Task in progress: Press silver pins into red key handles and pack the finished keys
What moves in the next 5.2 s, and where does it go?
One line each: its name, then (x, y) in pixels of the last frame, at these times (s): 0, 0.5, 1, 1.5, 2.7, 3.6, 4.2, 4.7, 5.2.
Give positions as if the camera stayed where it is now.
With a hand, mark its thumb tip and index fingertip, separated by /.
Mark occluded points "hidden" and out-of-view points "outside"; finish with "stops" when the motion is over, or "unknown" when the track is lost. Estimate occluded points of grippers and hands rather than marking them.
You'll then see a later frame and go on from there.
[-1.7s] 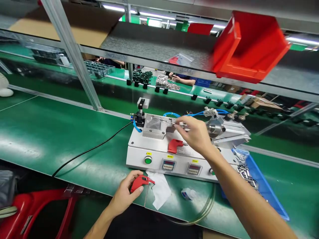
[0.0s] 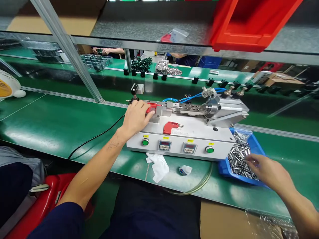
red key handle with silver pin: (170, 127) (170, 127) (170, 127) (172, 128) (161, 180) (161, 180) (160, 181) stops
left hand: (151, 109)/(149, 107) (145, 144)/(148, 142) (146, 141)/(148, 141) (170, 133)/(174, 123) (154, 165)/(168, 175) (153, 175)/(167, 176) (152, 179)/(166, 179) (152, 176)/(165, 180) (151, 174)/(163, 179)
right hand: (244, 157)/(244, 160) (217, 151)/(214, 149) (211, 152)/(209, 149) (211, 172)/(207, 172) (202, 172)/(201, 176) stops

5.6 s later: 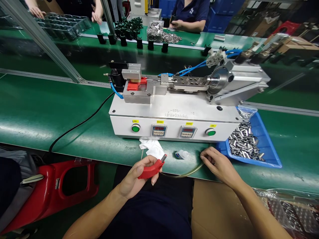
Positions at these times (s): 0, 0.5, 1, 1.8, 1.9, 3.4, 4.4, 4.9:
red key handle with silver pin: (151, 170) (150, 169) (148, 170) (153, 170) (154, 169) (58, 112) hidden hidden
left hand: (143, 163)/(157, 168) (142, 159)/(155, 167) (140, 158)/(154, 169) (143, 157)/(160, 166) (144, 155)/(160, 166) (62, 114)/(54, 113) unknown
right hand: (201, 154)/(201, 158) (201, 153)/(202, 159) (201, 153)/(202, 158) (201, 154)/(201, 158) (201, 154)/(202, 158) (202, 152)/(201, 154) outside outside

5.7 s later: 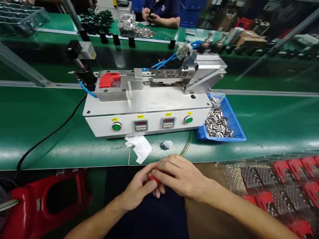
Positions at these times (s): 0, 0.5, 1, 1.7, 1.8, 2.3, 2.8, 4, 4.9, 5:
red key handle: (154, 178) (152, 162) (146, 158) (144, 154) stops
left hand: (157, 179)/(165, 164) (151, 165)/(152, 154) (147, 159)/(144, 153) (144, 155)/(141, 152) (144, 155)/(141, 152) (143, 154)/(141, 152) (143, 154)/(141, 152) (143, 156)/(141, 152) stops
right hand: (159, 176)/(156, 174) (172, 154)/(170, 148) (166, 145)/(165, 141) (167, 143)/(165, 146) (165, 144)/(165, 147) (164, 144)/(166, 150) (162, 144)/(161, 146) stops

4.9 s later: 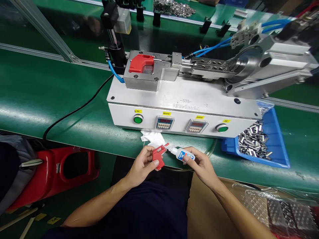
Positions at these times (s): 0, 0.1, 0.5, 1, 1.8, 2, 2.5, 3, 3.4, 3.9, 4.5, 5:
red key handle: (159, 156) (159, 156) (159, 156) (158, 156) (157, 155) (157, 155) (157, 156) (157, 156) (157, 160) (151, 154) (153, 154) (154, 155)
small white glue bottle: (183, 155) (183, 155) (182, 155) (182, 154) (185, 154) (185, 154) (186, 154) (185, 152) (188, 154) (196, 156) (195, 152) (195, 152)
left hand: (160, 159)/(157, 152) (160, 159)/(157, 152) (159, 159)/(156, 152) (159, 160)/(156, 153) (157, 158)/(154, 151) (157, 158)/(153, 151) (157, 159)/(154, 151) (158, 159)/(154, 151) (157, 162)/(154, 153) (151, 154)/(149, 146) (153, 155)/(151, 146) (153, 156)/(152, 147)
right hand: (182, 153)/(179, 153) (181, 152)/(179, 154) (181, 153)/(178, 154) (181, 152)/(178, 153) (184, 152)/(182, 154) (185, 152)/(182, 154) (185, 152)/(183, 154) (187, 153)/(183, 152) (191, 157)/(188, 152) (192, 160)/(192, 152) (243, 138)/(241, 137) (311, 125)/(296, 124)

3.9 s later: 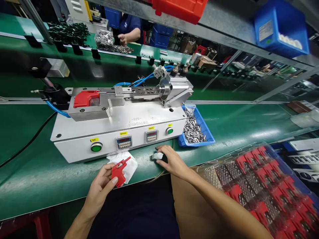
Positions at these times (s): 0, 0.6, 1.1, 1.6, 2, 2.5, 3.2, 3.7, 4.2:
red key handle: (85, 98) (85, 98) (85, 98) (85, 98) (85, 98) (85, 98) (85, 98) (80, 92) (85, 91)
silver pin: hidden hidden (197, 120) (146, 97) (102, 82) (94, 83) (105, 85) hidden hidden
left hand: (118, 173)/(116, 166) (119, 173)/(117, 165) (120, 173)/(119, 165) (119, 171)/(121, 163) stops
right hand: (158, 161)/(155, 154) (184, 130)/(183, 130) (199, 115)/(197, 115) (143, 93)/(148, 91) (107, 82)/(102, 84) (95, 85)/(93, 88) (106, 88)/(104, 89) (91, 89)/(88, 89) (93, 87)/(89, 90)

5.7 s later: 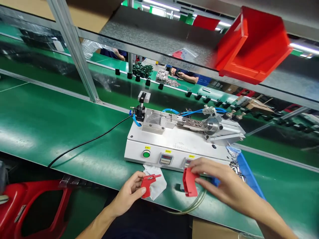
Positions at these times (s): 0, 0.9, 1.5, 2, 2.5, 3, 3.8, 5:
red key handle: (189, 182) (153, 186) (154, 190) (156, 189) (156, 189) (156, 189) (156, 185) (161, 198)
red key handle: (148, 185) (143, 167) (159, 117) (158, 118) (153, 118) stops
left hand: (146, 186)/(147, 178) (149, 169)/(148, 159) (154, 118)/(155, 114) (156, 118)/(153, 117) (149, 150)/(150, 149) (146, 151)/(147, 153) (159, 186)/(160, 182) (165, 195)/(164, 186)
right hand: (195, 173)/(188, 176) (161, 184)/(160, 187) (163, 189)/(161, 190) (167, 194)/(165, 195) (210, 167)/(207, 163) (208, 165)/(210, 165) (169, 215)/(162, 212) (166, 202)/(166, 205)

